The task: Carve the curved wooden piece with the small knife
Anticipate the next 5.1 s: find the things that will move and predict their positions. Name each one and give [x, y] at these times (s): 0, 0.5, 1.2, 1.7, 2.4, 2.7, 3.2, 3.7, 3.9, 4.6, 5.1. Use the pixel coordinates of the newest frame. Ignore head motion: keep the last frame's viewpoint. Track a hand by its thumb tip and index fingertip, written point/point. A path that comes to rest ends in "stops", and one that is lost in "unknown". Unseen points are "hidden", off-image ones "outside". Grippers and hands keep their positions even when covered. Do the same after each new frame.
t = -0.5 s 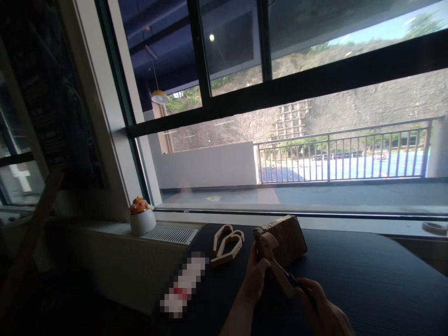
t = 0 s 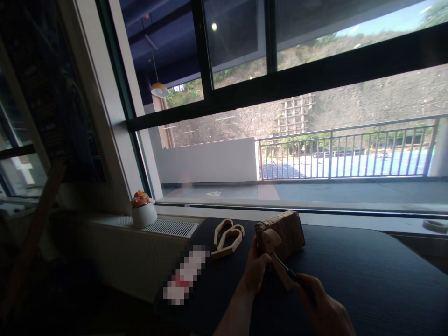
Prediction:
small dark-handled knife: [294, 276] [295, 275] [299, 266] [298, 265] [296, 264] [296, 266] [295, 265] [294, 263] [293, 263] [294, 262] [293, 266]
left hand: [270, 259]/[264, 233] [271, 260]/[268, 237] [275, 255]/[268, 234] [271, 255]/[268, 239] stops
right hand: [301, 287]/[298, 279] [304, 286]/[301, 276] [307, 274]/[301, 265] [299, 266]/[302, 271] [297, 266]/[304, 278] [301, 272]/[294, 261] [295, 266]/[298, 275] [301, 268]/[296, 268] [295, 265]/[297, 272] [298, 265]/[297, 267] [295, 268]/[296, 269]

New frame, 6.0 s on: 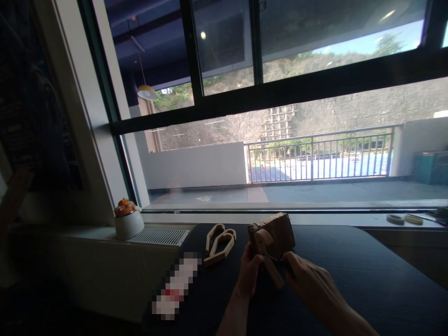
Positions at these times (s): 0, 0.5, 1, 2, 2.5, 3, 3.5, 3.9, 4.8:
right hand: [292, 269]/[286, 267] [285, 264]/[287, 271] [287, 263]/[285, 267] [287, 265]/[285, 271] [296, 272]/[285, 267] [289, 268]/[284, 272] [292, 271]/[284, 270] [287, 270]/[290, 281] [296, 270]/[285, 265]

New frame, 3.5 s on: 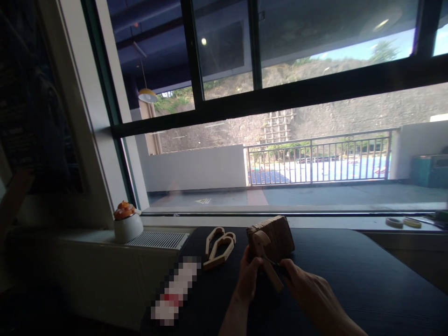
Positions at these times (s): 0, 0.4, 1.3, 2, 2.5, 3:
right hand: [291, 275]/[284, 274] [287, 274]/[290, 285] [296, 274]/[285, 269] [289, 273]/[285, 270] [286, 268]/[289, 276] [293, 273]/[287, 273]

